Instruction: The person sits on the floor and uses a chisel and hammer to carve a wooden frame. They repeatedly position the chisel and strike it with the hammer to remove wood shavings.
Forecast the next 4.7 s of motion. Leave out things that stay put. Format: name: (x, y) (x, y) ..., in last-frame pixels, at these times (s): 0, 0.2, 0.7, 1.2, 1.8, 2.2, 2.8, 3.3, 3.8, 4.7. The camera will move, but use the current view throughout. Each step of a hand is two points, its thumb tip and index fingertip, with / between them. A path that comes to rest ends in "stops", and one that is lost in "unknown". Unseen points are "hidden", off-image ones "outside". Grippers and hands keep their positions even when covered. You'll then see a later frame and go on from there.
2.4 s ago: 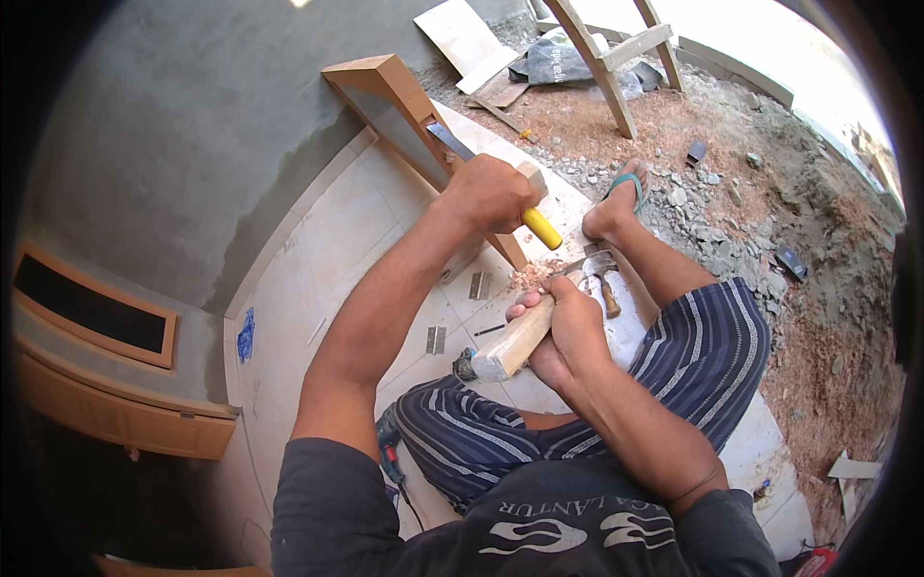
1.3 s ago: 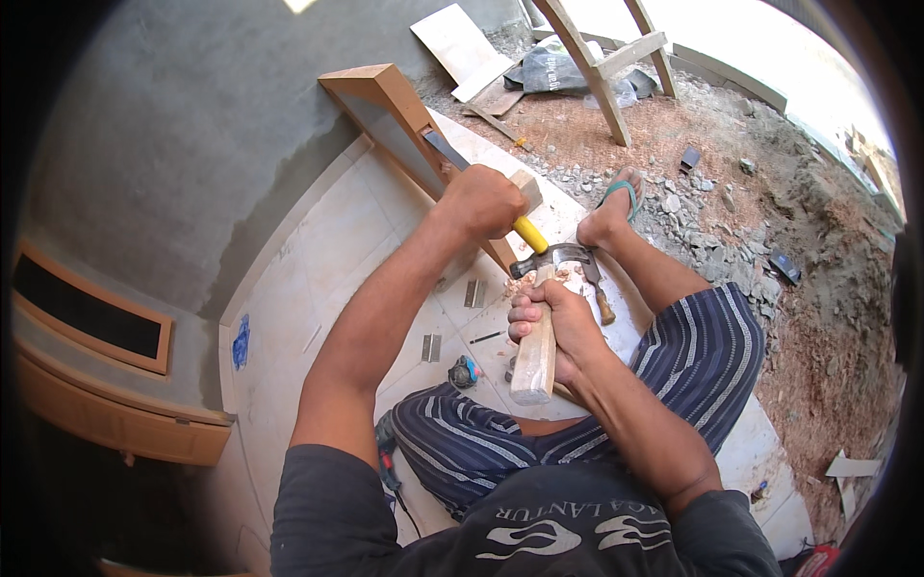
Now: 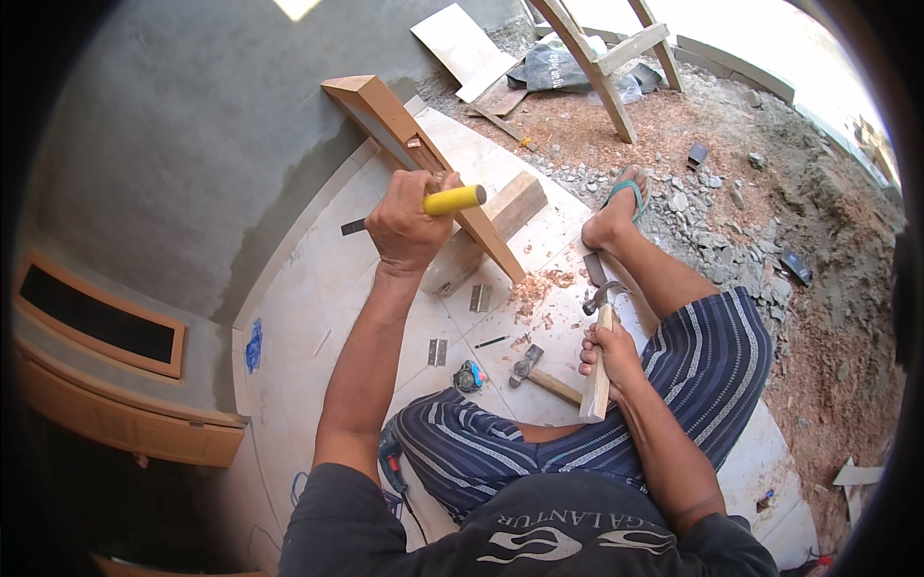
yellow-handled chisel: (430, 205) (387, 149) (419, 185) (401, 248) (505, 331) (516, 342) (579, 233) (428, 94) (404, 116) (372, 86)
claw hammer with pale wooden handle: (599, 346) (595, 348) (598, 349) (582, 340) (592, 325) (591, 329) (583, 333) stops
left hand: (456, 185)/(429, 193) (420, 136)/(395, 153) (449, 180)/(427, 182) (429, 227)/(426, 236) (520, 333)/(514, 317) (526, 347)/(518, 310) (405, 168)/(383, 130) (390, 66)/(390, 54) (389, 61)/(389, 63) (386, 58)/(390, 59)
right hand: (593, 333)/(592, 326) (588, 334)/(588, 330) (589, 338)/(592, 330) (570, 335)/(578, 322) (578, 332)/(590, 308) (571, 334)/(584, 300) (587, 165)/(585, 182) (373, 23)/(398, 29) (338, 45)/(349, 60) (287, 23)/(306, 39)

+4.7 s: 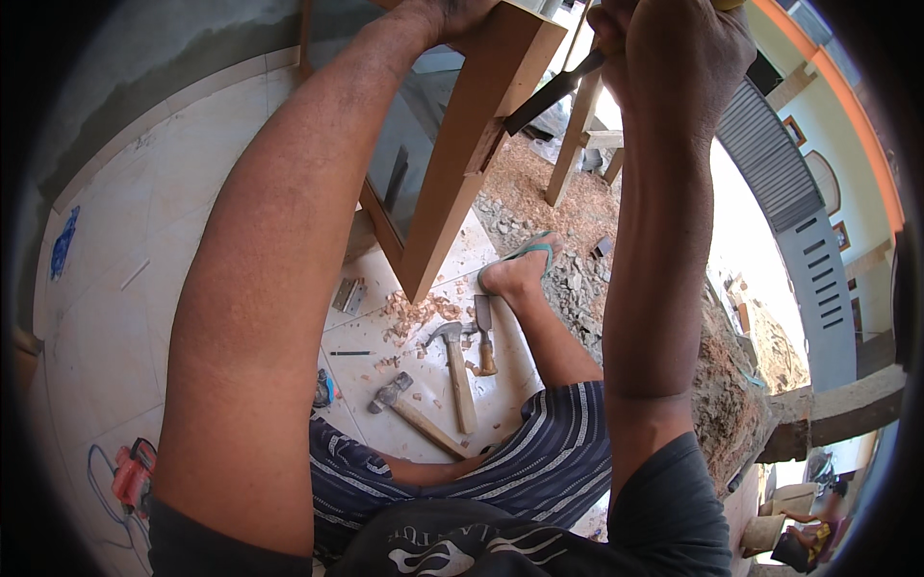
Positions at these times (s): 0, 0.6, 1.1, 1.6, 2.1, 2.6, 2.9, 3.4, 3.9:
yellow-handled chisel: (599, 55) (563, 62) (556, 82) (552, 99) (553, 98) (535, 116) (538, 116) (574, 258) (556, 303)
right hand: outside outside outside outside outside outside outside/(569, 3) (583, 218)/(572, 214) (587, 344)/(588, 325)

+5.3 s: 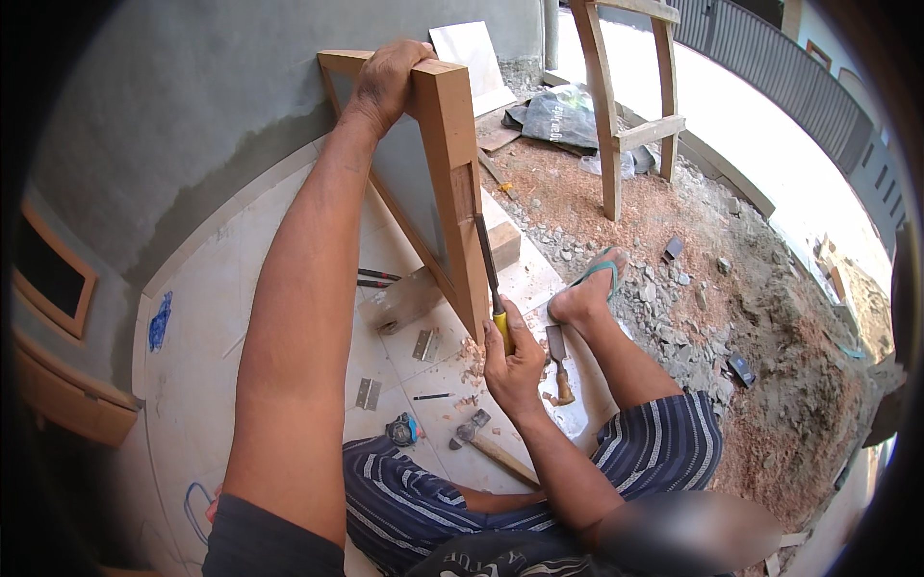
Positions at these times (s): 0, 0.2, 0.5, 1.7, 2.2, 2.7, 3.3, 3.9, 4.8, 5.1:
yellow-handled chisel: (497, 303) (493, 291) (491, 275) (487, 261) (561, 325) (510, 411) (511, 409) (503, 405) stops
metal butt hinge: (368, 394) (368, 394) (368, 394) (368, 394) (368, 394) (368, 394) (377, 386) (406, 278) (473, 201) (473, 203)
left hand: (417, 65)/(428, 58) (423, 65)/(428, 61) (420, 51)/(427, 70) (411, 49)/(426, 76) (418, 90)/(386, 64) (392, 288)/(380, 274) (385, 395)/(364, 386) (412, 276)/(406, 265) (451, 189)/(432, 189) (451, 191)/(435, 190)
right hand: (489, 327)/(501, 297) (486, 313)/(497, 287) (483, 297)/(498, 268) (478, 286)/(493, 257) (538, 334)/(541, 348) (510, 420)/(519, 417) (508, 422)/(519, 419) (499, 424)/(509, 414) (501, 421)/(500, 415) (500, 421)/(499, 415)

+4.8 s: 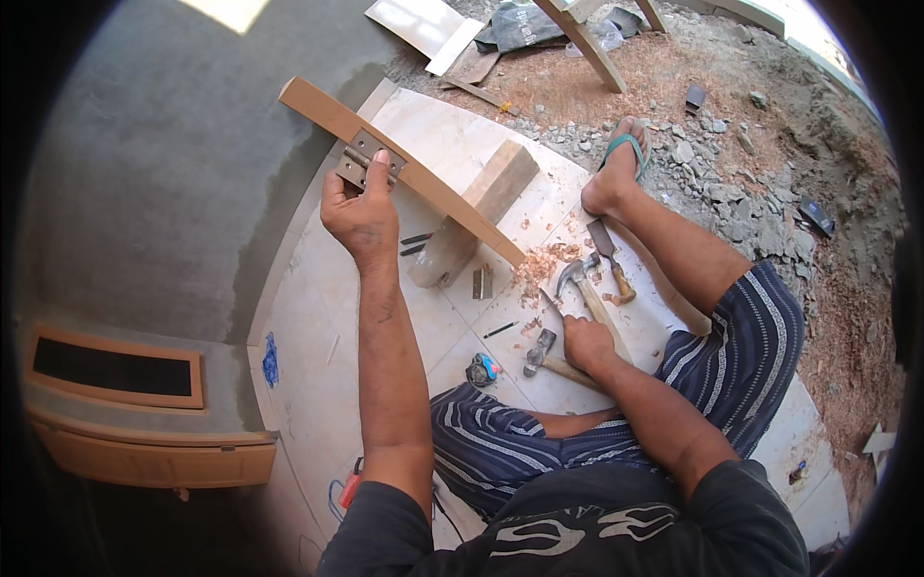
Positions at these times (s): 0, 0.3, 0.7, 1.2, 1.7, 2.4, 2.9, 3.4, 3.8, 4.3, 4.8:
yellow-handled chisel: (563, 314) (562, 317) (561, 319) (569, 338) (569, 338) (569, 338) (569, 338) (569, 338) (570, 333) (565, 332) (522, 340)
metal butt hinge: (370, 162) (370, 163) (369, 164) (366, 164) (360, 157) (366, 162) (364, 162) (401, 292) (464, 337) (459, 339) (455, 340)
left hand: (381, 153)/(371, 160) (383, 154)/(372, 161) (382, 152)/(371, 159) (382, 157)/(370, 158) (388, 154)/(377, 153) (374, 153)/(363, 172) (383, 144)/(370, 165) (406, 283)/(404, 293) (465, 329)/(463, 338) (455, 321)/(440, 321) (538, 326)/(545, 323)
right hand: (575, 336)/(574, 331) (574, 337)/(573, 332) (573, 336)/(572, 333) (483, 246)/(498, 231) (399, 163)/(398, 148) (400, 162)/(401, 149) (403, 159)/(402, 145) (600, 302)/(603, 301) (578, 357)/(589, 341) (577, 346)/(589, 334) (543, 368)/(542, 344)

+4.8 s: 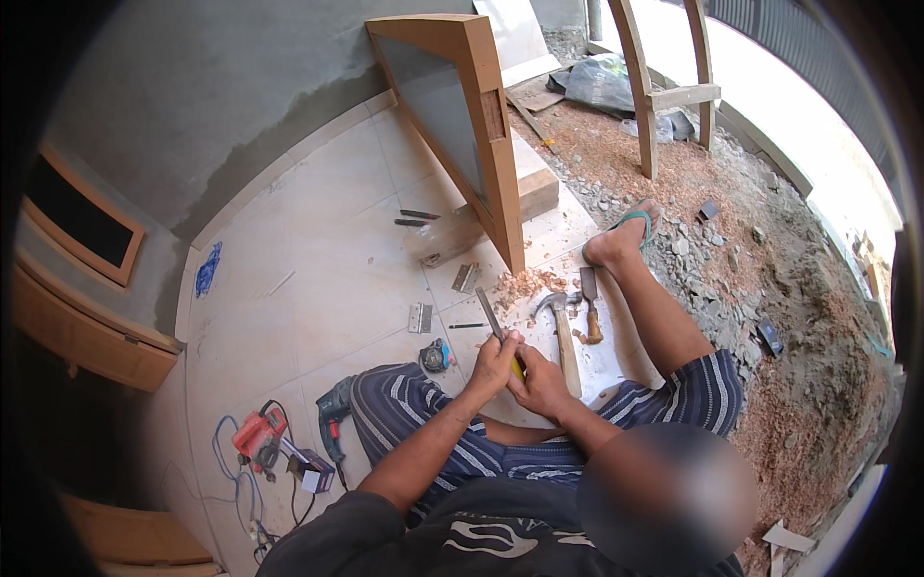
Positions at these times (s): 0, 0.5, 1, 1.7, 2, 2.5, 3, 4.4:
yellow-handled chisel: (501, 338) (470, 182) (513, 323) (491, 326) (504, 319) (531, 296) stops
small sledgehammer with wooden handle: (522, 384) (522, 384) (522, 384) (524, 382) (528, 372) (605, 323) (602, 323) (595, 323)
left hand: (514, 333)/(518, 334) (516, 169)/(495, 157) (523, 296)/(523, 301) (499, 305)/(493, 311) (515, 298)/(513, 295) (530, 254)/(538, 257) (527, 249)/(536, 249) (524, 247)/(530, 249)
right hand: (508, 370)/(514, 349) (541, 340)/(545, 335) (561, 360)/(577, 345) (512, 394)/(521, 375) (510, 366)/(521, 364) (577, 310)/(581, 310) (579, 306)/(581, 315) (573, 312)/(574, 320)

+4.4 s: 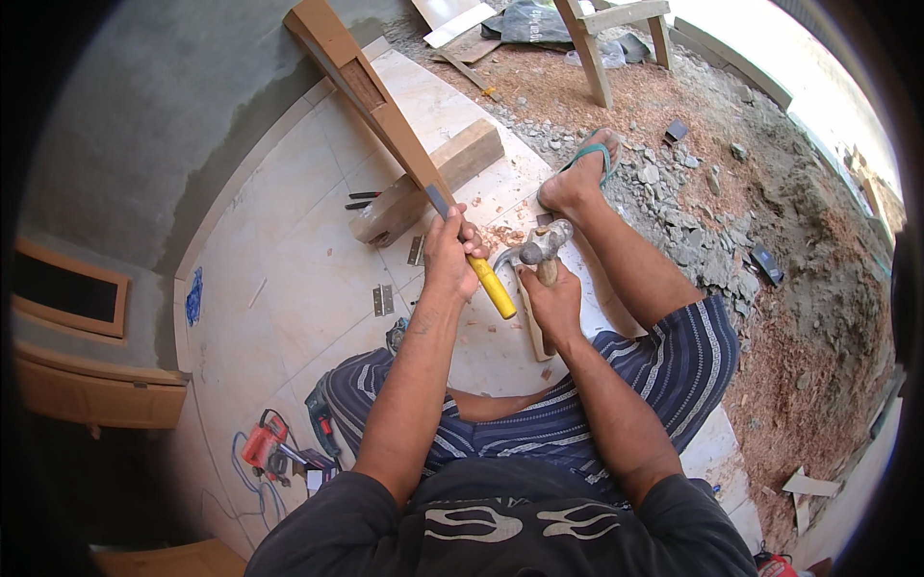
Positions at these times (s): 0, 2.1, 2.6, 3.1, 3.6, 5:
small sledgehammer with wooden handle: (547, 277) (559, 307) (553, 360) (545, 354) (536, 339) (555, 317)
right hand: (524, 268)/(529, 276) (534, 300)/(541, 289) (511, 334)/(517, 339) (498, 342)/(506, 340) (499, 336)/(508, 337) (521, 310)/(523, 315)

